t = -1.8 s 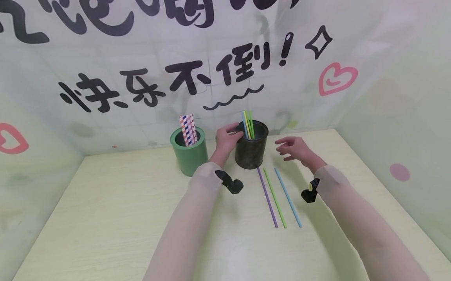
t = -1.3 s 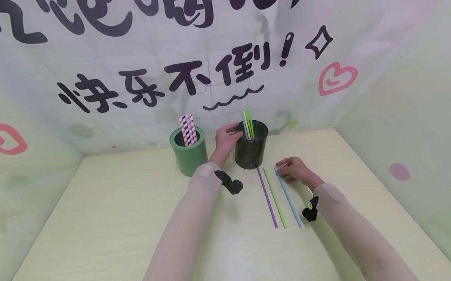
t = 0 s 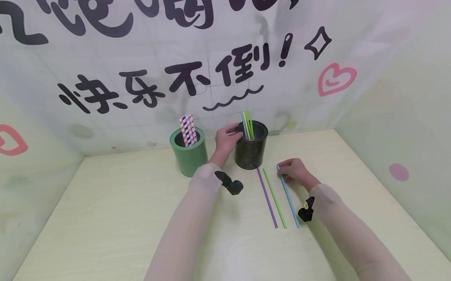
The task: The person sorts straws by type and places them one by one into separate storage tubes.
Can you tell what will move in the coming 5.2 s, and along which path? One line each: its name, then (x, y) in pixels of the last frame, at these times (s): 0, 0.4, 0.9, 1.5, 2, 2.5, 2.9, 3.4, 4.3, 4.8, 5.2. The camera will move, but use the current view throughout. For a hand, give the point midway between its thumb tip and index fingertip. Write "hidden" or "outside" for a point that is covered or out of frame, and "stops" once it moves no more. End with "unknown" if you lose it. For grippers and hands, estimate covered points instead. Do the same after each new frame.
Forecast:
light blue plastic straw: (288, 196) (288, 184) (281, 154) (272, 122) (263, 95) (261, 110) (259, 119) (255, 125) stops
right hand: (272, 169) (273, 154) (269, 124) (262, 88) (255, 63) (252, 85) (250, 102) (247, 112) (251, 112) (263, 128) (264, 150)

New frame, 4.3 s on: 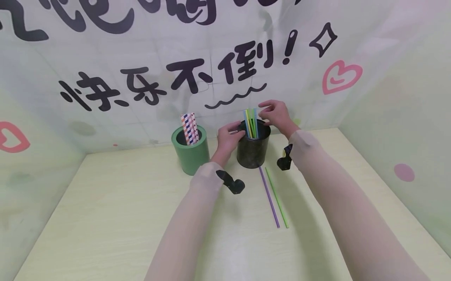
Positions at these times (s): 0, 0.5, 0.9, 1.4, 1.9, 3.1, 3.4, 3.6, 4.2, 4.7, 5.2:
green plastic straw: (276, 197) (276, 197) (276, 197) (276, 197) (276, 199) (281, 191) (281, 177) (280, 160) (271, 122) (267, 97) (268, 100)
right hand: (253, 110) (265, 127) (266, 149) (262, 168) (262, 170) (264, 163) (268, 146) (269, 130) (262, 90) (260, 67) (260, 68)

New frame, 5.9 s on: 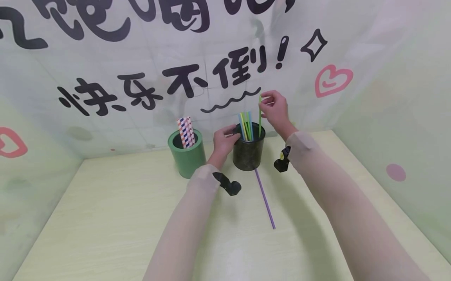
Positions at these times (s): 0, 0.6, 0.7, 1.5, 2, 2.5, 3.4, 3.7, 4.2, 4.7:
green plastic straw: (260, 118) (254, 126) (254, 126) (253, 127) (253, 127) (253, 127) hidden hidden hidden hidden
purple plastic straw: (265, 199) (265, 199) (265, 199) (265, 199) (265, 199) (265, 199) (265, 199) (267, 199) (267, 198) (269, 187)
right hand: (254, 100) (247, 114) (247, 115) (250, 116) (259, 127) (260, 148) (250, 171) (250, 173) (251, 172) (257, 157)

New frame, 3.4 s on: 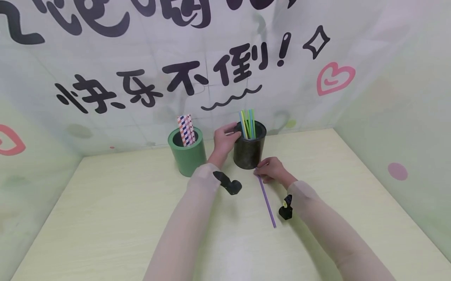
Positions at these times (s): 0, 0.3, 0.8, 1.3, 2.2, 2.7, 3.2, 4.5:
purple plastic straw: (266, 198) (267, 197) (268, 197) (269, 186) (272, 139) (267, 115) (260, 98) (256, 124)
right hand: (250, 170) (250, 171) (252, 171) (258, 156) (262, 109) (258, 84) (254, 68) (250, 112)

